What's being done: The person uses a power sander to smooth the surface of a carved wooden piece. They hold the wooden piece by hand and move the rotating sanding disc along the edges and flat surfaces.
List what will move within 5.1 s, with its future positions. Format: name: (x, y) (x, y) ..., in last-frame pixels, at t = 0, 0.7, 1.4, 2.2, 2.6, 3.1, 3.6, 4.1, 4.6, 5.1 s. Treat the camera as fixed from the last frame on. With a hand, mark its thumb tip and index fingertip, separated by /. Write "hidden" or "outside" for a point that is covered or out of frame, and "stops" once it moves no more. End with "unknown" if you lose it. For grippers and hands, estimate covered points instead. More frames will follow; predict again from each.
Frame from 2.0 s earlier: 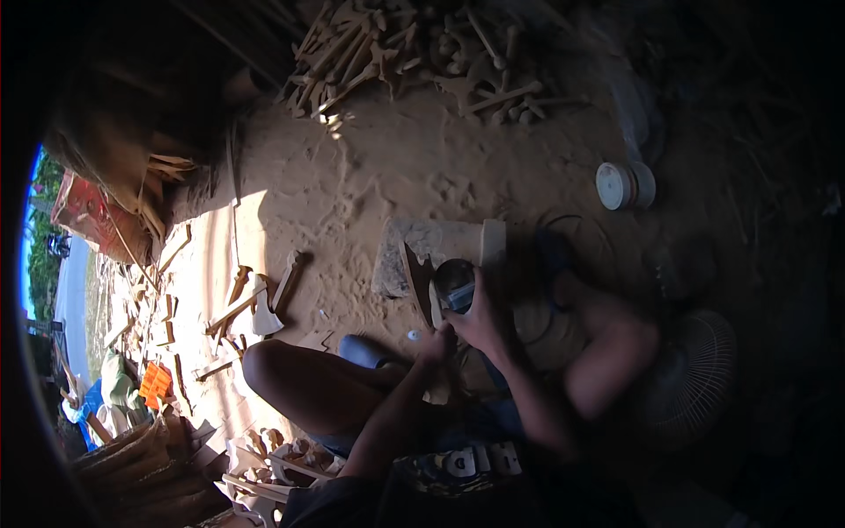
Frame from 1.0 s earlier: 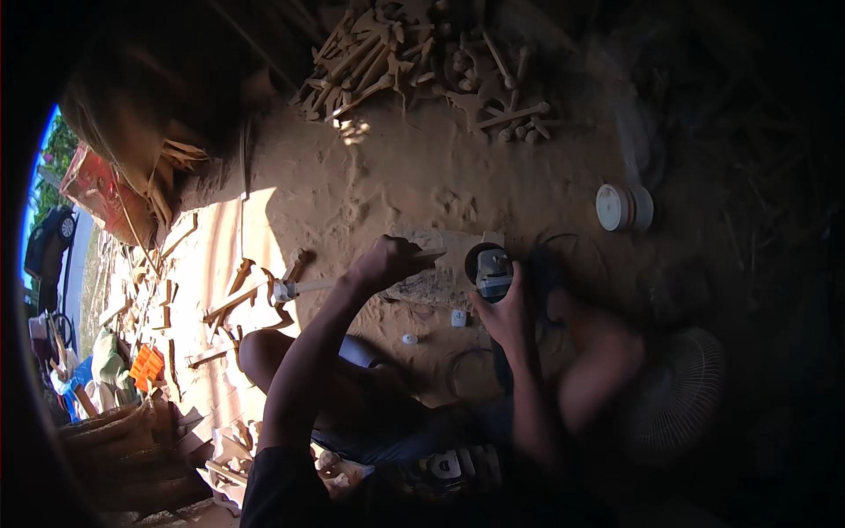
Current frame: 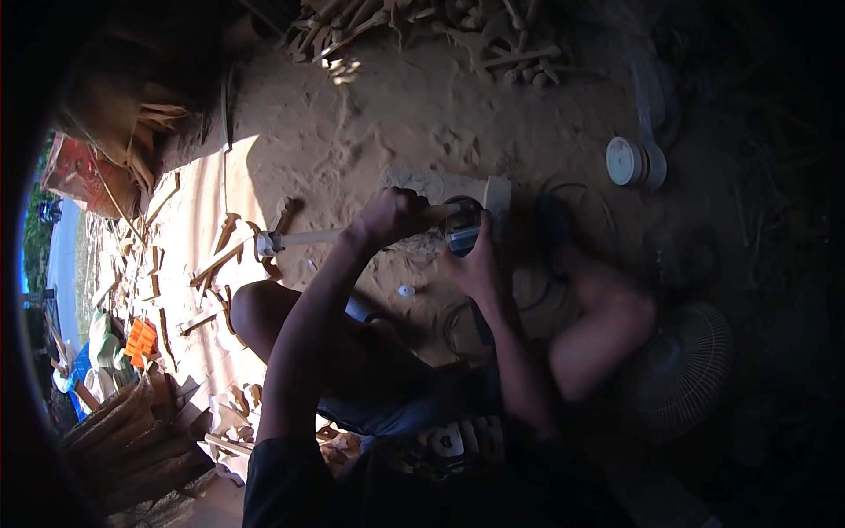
carved wooden axe: (338, 236) (342, 225) (355, 199) (375, 171) (379, 171) (379, 172) (397, 162) (452, 205) (457, 207) (466, 206)
angle grinder with sanding disc: (463, 235) (464, 241) (473, 244) (448, 255) (440, 251) (431, 232) (467, 261) (480, 237) (455, 238) (459, 237)
left hand: (429, 222)/(444, 210) (427, 231)/(433, 220) (434, 236)/(418, 221) (394, 217)/(394, 212) (397, 229)/(401, 218) (401, 231)/(402, 220) (404, 201)/(388, 158) (436, 200)/(460, 186) (435, 199)/(459, 191) (439, 201)/(466, 189)
right hand: (447, 251)/(486, 210) (446, 257)/(484, 213) (457, 257)/(492, 214) (435, 272)/(464, 223) (430, 269)/(457, 221) (415, 250)/(440, 201) (455, 284)/(482, 238) (461, 258)/(490, 205) (441, 261)/(463, 216) (445, 257)/(474, 215)

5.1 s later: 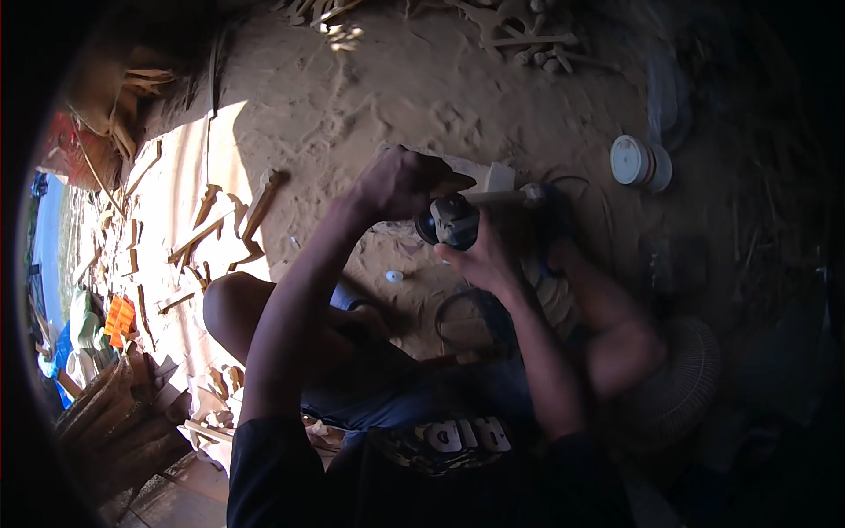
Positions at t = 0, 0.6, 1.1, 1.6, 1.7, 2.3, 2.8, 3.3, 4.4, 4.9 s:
carved wooden axe: (470, 198) (465, 201) (428, 178) (401, 199) (395, 197) (385, 194) (389, 199) (401, 196) (442, 243) (411, 237)
angle grinder with sanding disc: (456, 227) (536, 206) (513, 218) (435, 219) (429, 214) (421, 206) (427, 215) (441, 226) (610, 246) (595, 240)
left hand: (440, 190)/(471, 180) (443, 183)/(442, 178) (339, 123)/(354, 146) (358, 132)/(357, 157) (360, 132)/(359, 156) (360, 135)/(358, 164) (365, 131)/(363, 162) (378, 129)/(370, 158) (384, 139)/(385, 159) (434, 277)/(421, 268)
right hand: (439, 249)/(473, 204) (516, 214)/(552, 194) (494, 237)/(540, 198) (427, 241)/(452, 192) (419, 238)/(447, 187) (409, 230)/(438, 179) (414, 237)/(446, 191) (434, 251)/(458, 202) (582, 250)/(628, 223) (569, 244)/(612, 212)

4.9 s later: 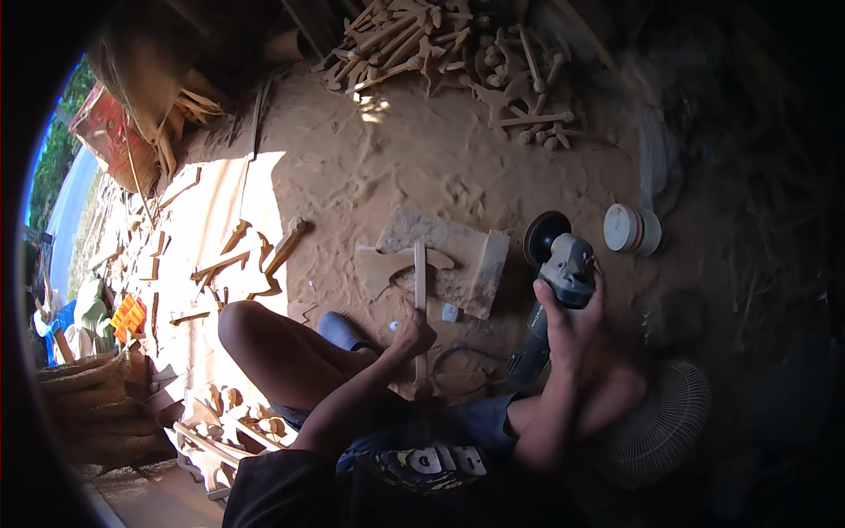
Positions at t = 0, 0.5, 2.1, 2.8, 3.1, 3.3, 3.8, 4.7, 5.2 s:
carved wooden axe: (420, 290) (416, 248) (462, 257) stops
angle grinder with sanding disc: (565, 280) (579, 299) (491, 314) (547, 305) (497, 328) (487, 331) (501, 331) (536, 321) (550, 312)
left hand: (437, 327)/(427, 320) (412, 264)/(418, 280) (449, 279)/(449, 261) (447, 277)/(448, 259) (449, 279)/(448, 261) (449, 279)/(447, 263) (449, 279)/(449, 263) (446, 281)/(449, 259) (443, 276)/(444, 258)
right hand: (541, 282)/(582, 258) (584, 280)/(580, 272) (485, 329)/(512, 302) (532, 316)/(563, 299) (487, 341)/(517, 316) (479, 348)/(507, 319) (488, 346)/(520, 320) (520, 330)/(552, 313) (532, 320)/(564, 306)

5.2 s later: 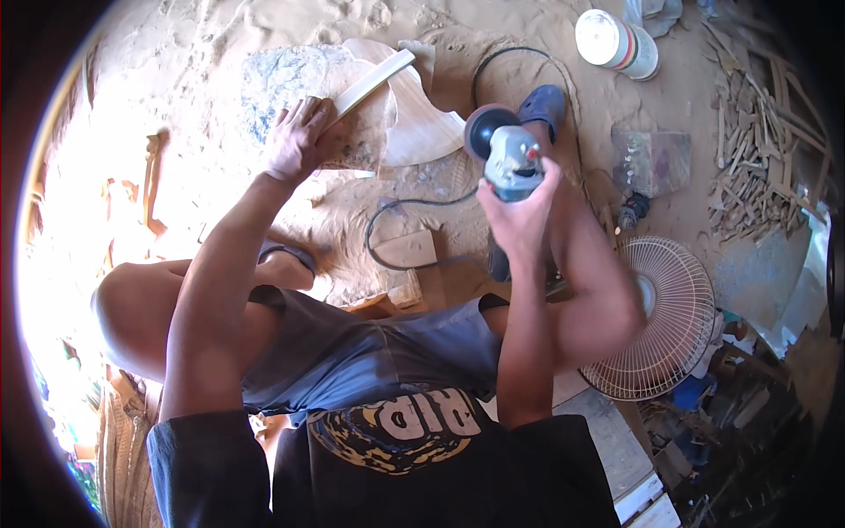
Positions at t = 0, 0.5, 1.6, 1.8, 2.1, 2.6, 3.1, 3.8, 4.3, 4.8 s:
carved wooden axe: (359, 91) (358, 90) (360, 84) (335, 114) (352, 165) (367, 154) stops
angle grinder with sanding disc: (514, 168) (505, 159) (552, 181) (554, 178) (540, 164) (421, 127) (434, 126) (396, 127) (378, 129) (432, 115)
left hand: (334, 131)/(330, 104) (333, 134)/(329, 105) (343, 123)/(341, 120) (351, 150)/(338, 141) (382, 196)/(379, 199) (389, 195)/(384, 195) stops
right hand: (485, 181)/(535, 157) (480, 174)/(527, 148) (606, 172)/(563, 137) (618, 174)/(571, 135) (530, 140)/(543, 124) (396, 153)/(458, 94) (409, 145)/(470, 104) (373, 149)/(432, 91) (362, 156)/(416, 91) (410, 142)/(473, 92)

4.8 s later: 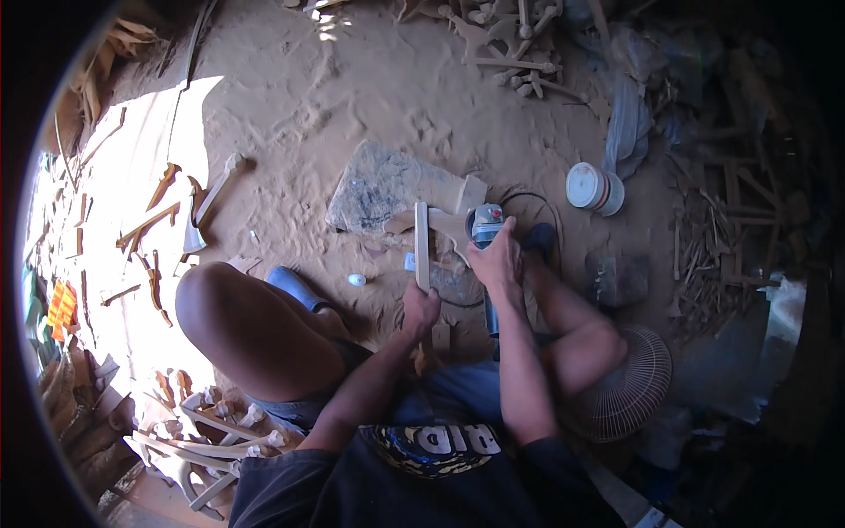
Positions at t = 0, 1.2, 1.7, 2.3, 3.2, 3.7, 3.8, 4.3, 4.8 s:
carved wooden axe: (421, 255) (416, 255) (413, 195) (382, 206) stops
angle grinder with sanding disc: (487, 231) (490, 225) (543, 246) (513, 265) (493, 249) (493, 245) (491, 244) (501, 244) (478, 236)
left hand: (433, 289)/(426, 285) (428, 287)/(423, 286) (416, 214)/(411, 221) (374, 221)/(365, 219) (374, 225)/(367, 221) (372, 224)/(364, 221) (370, 225)/(361, 221) (371, 227)/(362, 221) (374, 226)/(369, 221)
right hand: (473, 245)/(513, 221) (476, 235)/(517, 213) (531, 246)/(544, 233) (497, 268)/(524, 258) (477, 254)/(507, 245) (475, 252)/(506, 242) (477, 251)/(507, 240) (484, 250)/(514, 242) (458, 241)/(485, 225)

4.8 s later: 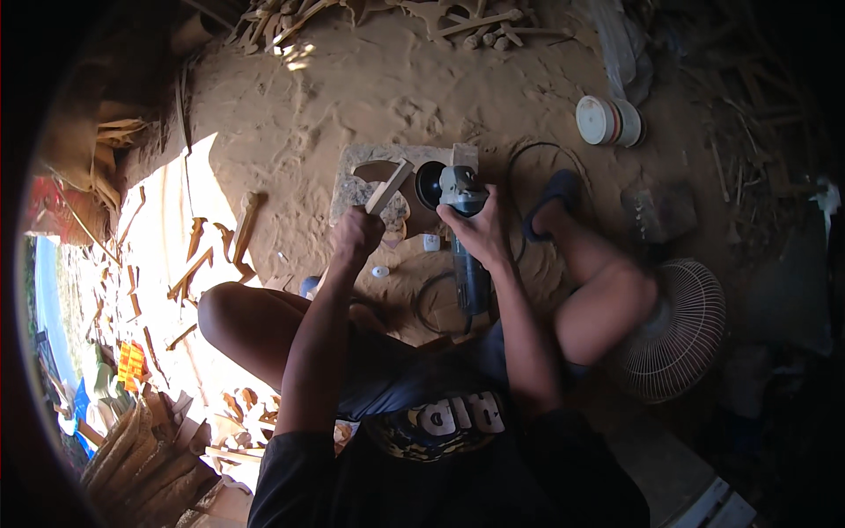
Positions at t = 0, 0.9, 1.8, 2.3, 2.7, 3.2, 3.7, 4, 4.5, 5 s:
carved wooden axe: (380, 198) (383, 197) (379, 198) (381, 199) (388, 197) (377, 191) (386, 228) stops
angle grinder with sanding disc: (463, 198) (470, 199) (469, 202) (465, 212) (484, 199) (523, 204) (464, 239) (453, 242) (464, 253) (459, 239)
left hand: (373, 217)/(370, 213) (376, 219)/(371, 215) (374, 217)/(369, 216) (375, 219)/(369, 219) (380, 217)/(371, 217) (379, 206)/(389, 206) (405, 260)/(407, 270) stops
right hand: (439, 208)/(473, 185) (448, 208)/(487, 184) (446, 212)/(480, 189) (445, 221)/(484, 191) (466, 212)/(508, 186) (504, 208)/(530, 195) (455, 260)/(484, 214) (446, 261)/(472, 214) (456, 273)/(482, 233) (448, 259)/(476, 214)

